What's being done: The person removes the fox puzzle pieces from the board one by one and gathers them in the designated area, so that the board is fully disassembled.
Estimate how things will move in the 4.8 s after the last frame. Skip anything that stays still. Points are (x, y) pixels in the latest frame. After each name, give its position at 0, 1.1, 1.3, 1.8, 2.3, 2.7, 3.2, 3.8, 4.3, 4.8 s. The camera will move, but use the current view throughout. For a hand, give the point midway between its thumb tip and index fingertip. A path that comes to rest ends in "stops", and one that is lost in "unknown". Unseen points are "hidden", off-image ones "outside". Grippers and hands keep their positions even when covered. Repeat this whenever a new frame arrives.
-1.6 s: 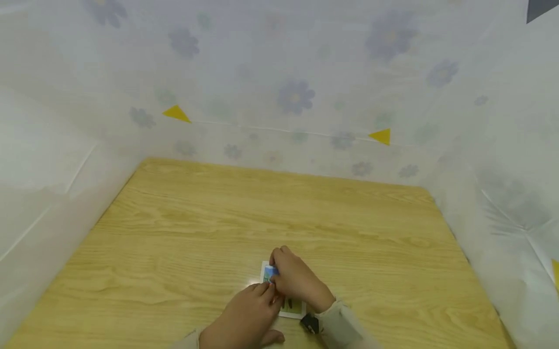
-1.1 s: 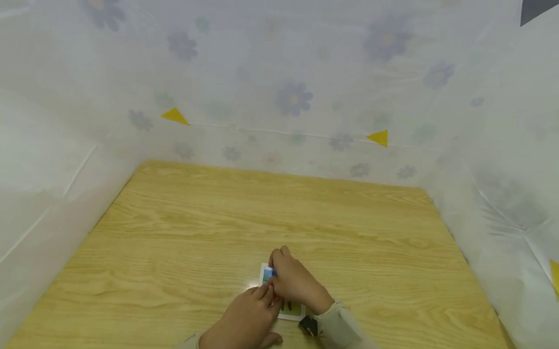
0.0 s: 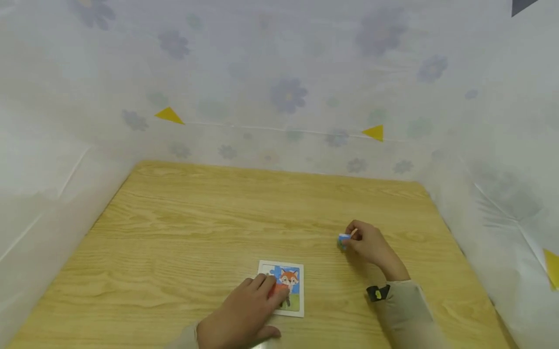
white square puzzle board: (280, 288) (289, 262) stops
blue puzzle piece with fox ear: (282, 272) (282, 272) (282, 272) (282, 272) (282, 272) (289, 241) (299, 228) (371, 232) (370, 238) (370, 239)
left hand: (286, 314) (285, 269) (285, 269) (287, 273) (285, 277) (285, 275) stops
right hand: (345, 240) (354, 239) (327, 238) (292, 251) (293, 248) (292, 247) (300, 233) (374, 230) (375, 236) (374, 235)

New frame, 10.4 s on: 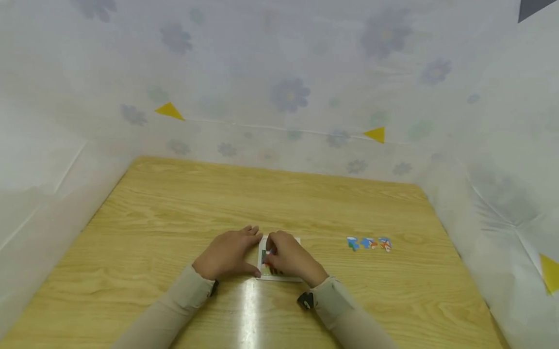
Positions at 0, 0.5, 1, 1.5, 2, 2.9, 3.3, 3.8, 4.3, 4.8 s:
dark green and orange puzzle piece: (266, 258) (266, 258) (267, 256) (269, 254) (269, 253) (331, 252) (349, 257) (355, 256) (359, 261) (359, 261)
right hand: (268, 256) (267, 256) (267, 257) (269, 254) (269, 255) (331, 257) (355, 259) (358, 260) (362, 262) (332, 251)

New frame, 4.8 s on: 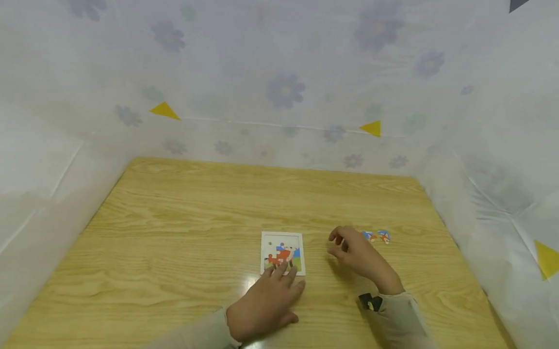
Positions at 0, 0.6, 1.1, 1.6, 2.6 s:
right hand: (331, 246) (286, 249) (282, 249) stops

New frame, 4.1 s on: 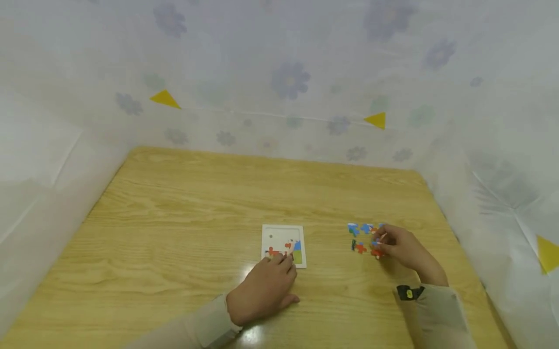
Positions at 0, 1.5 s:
right hand: (376, 244) (309, 241)

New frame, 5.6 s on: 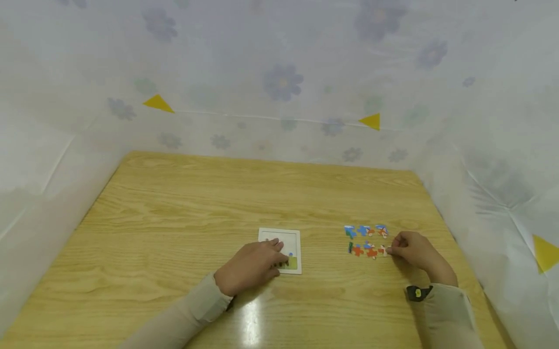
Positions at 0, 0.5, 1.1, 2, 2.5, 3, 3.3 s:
left hand: (285, 265) (281, 259) (259, 249) (263, 251) (266, 264) (266, 260) (265, 265)
right hand: (393, 250) (348, 234) (261, 255) (267, 261) (269, 253) stops

